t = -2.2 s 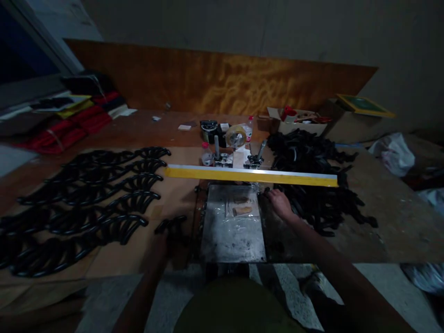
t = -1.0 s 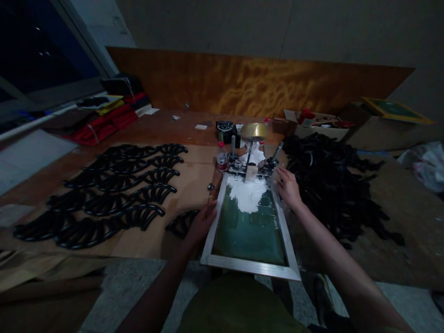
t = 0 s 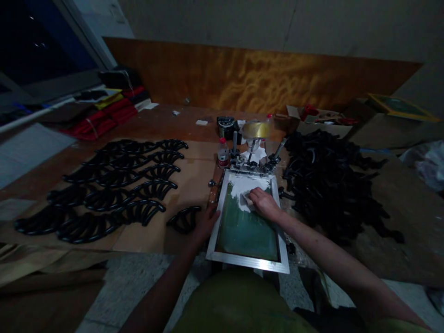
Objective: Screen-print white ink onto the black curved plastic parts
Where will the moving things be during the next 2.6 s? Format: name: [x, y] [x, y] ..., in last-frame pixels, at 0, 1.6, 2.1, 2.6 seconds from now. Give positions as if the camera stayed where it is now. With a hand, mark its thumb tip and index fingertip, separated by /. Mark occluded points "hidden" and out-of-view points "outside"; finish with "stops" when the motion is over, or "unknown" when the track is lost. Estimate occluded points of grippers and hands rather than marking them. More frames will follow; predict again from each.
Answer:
aluminium screen-printing frame: [248, 219] [280, 170] [280, 170] [254, 216]
small ink squeegee: [248, 199] [257, 154] stops
bunch of black curved plastic parts: [184, 218] [181, 222] [173, 226] [173, 226]
black curved plastic part: hidden [313, 199] [248, 198] hidden
left hand: [220, 211]/[220, 206] [173, 230]/[175, 237] [197, 183]/[205, 185] [212, 195]/[219, 195]
right hand: [256, 202]/[251, 203] [309, 206]/[313, 202] [255, 204]/[251, 201] unknown

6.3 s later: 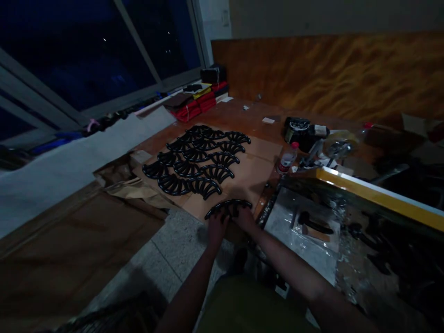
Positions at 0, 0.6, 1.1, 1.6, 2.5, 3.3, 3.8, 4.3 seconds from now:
aluminium screen-printing frame: [382, 199] [382, 199] [382, 199] [382, 199] [382, 199] [382, 199] [414, 221] [344, 250]
bunch of black curved plastic parts: [228, 208] [229, 209] [228, 200] [260, 151] [261, 147] stops
left hand: [227, 217]/[223, 214] [229, 215]/[224, 216] [228, 207]/[223, 207] [258, 155]/[256, 154] [256, 162]/[258, 156] [247, 197]/[243, 190] [300, 169]/[299, 178] [279, 197]/[283, 202]
right hand: [234, 219]/[236, 212] [237, 218]/[237, 214] [237, 211]/[236, 206] [264, 161]/[265, 160] [262, 160]/[266, 154] [368, 245]/[361, 230] [350, 238]/[343, 227] [367, 234]/[355, 227]

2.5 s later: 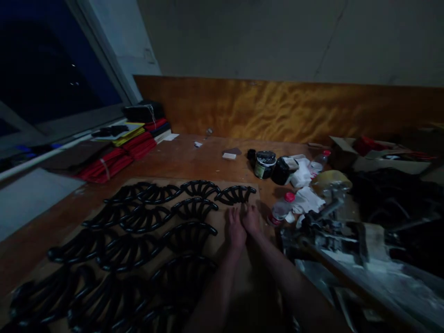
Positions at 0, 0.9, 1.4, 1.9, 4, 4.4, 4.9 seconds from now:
aluminium screen-printing frame: [375, 282] [375, 282] [427, 295] outside outside stops
black curved plastic part: [374, 322] [374, 322] [374, 322] hidden [363, 316] outside outside
black curved plastic part: hidden hidden hidden hidden hidden [416, 306] [360, 306]
left hand: [239, 220]/[238, 208] outside/[248, 306] outside/[399, 327] outside outside unknown
right hand: [246, 214]/[246, 203] [413, 299]/[388, 274] [408, 311]/[385, 290] [435, 308]/[406, 293] outside/[366, 319] [415, 318]/[395, 303] [385, 326]/[363, 306]

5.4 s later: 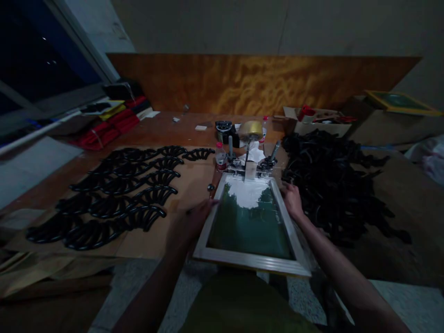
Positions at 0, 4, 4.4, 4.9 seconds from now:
small ink squeegee: [250, 170] [250, 170] [242, 196] [247, 207]
right hand: [277, 193]/[271, 188] [269, 182]/[267, 170] [254, 200]/[250, 199] [253, 209]/[248, 209]

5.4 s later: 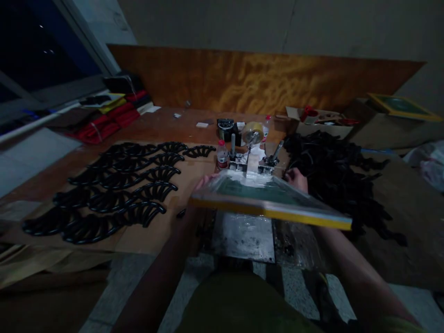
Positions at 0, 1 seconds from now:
aluminium screen-printing frame: [257, 192] [258, 177]
left hand: [206, 177]/[217, 177] [187, 225]/[187, 229]
right hand: [285, 176]/[284, 173] [299, 206]/[299, 198]

